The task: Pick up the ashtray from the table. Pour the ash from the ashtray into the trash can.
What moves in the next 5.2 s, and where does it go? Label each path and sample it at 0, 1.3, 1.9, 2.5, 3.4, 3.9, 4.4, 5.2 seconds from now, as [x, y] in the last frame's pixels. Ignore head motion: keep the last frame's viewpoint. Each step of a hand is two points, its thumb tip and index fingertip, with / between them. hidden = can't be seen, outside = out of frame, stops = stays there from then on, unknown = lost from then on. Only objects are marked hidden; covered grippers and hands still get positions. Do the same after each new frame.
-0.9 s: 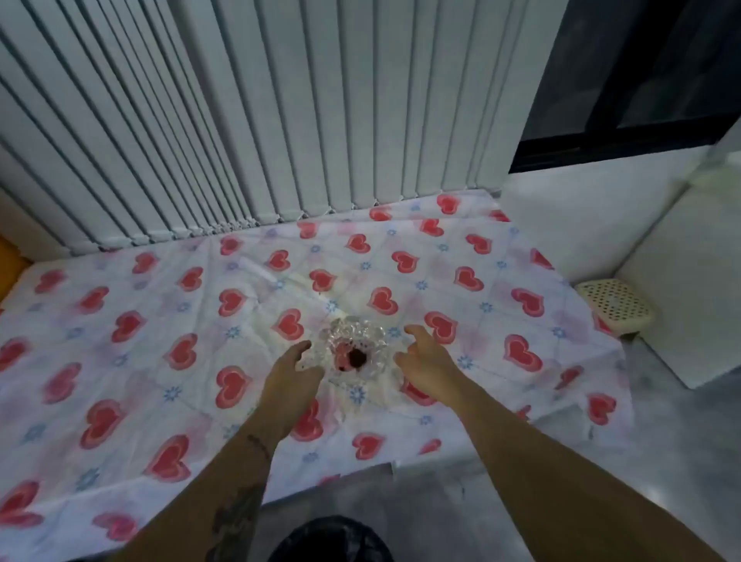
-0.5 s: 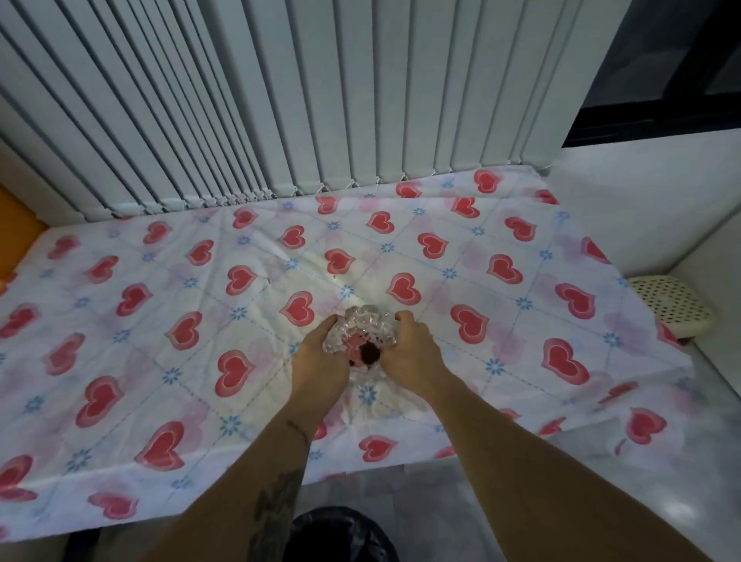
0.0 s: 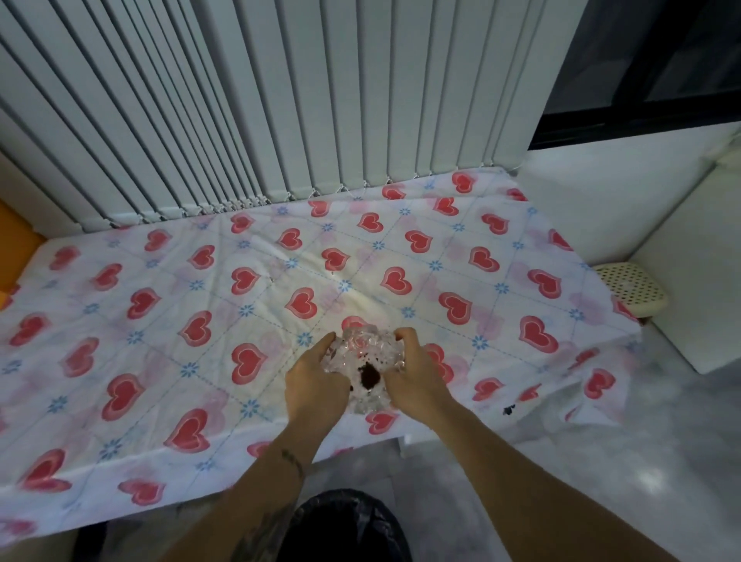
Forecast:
clear glass ashtray: [366, 367] outside outside [320, 561] outside outside outside outside
left hand: [331, 384]/[332, 332] outside [297, 546]/[307, 525] [285, 541]/[302, 518] [310, 554]/[325, 541] outside/[321, 552] outside outside
right hand: [381, 370]/[387, 337] outside outside/[341, 530] outside/[317, 551] outside/[341, 544] outside outside outside

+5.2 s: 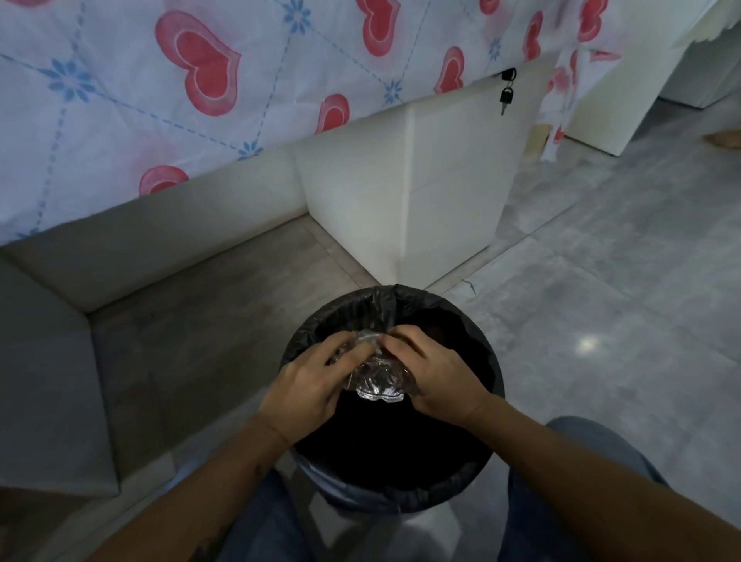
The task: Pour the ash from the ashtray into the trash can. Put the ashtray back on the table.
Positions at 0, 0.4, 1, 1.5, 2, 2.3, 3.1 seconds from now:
clear glass ashtray: [377, 369] [377, 347] [372, 342] outside hidden outside outside
left hand: [339, 379]/[373, 342] [339, 354]/[370, 328] [327, 348]/[365, 315] outside unknown
right hand: [398, 383]/[383, 341] [399, 356]/[385, 317] [398, 361]/[381, 315] outside unknown

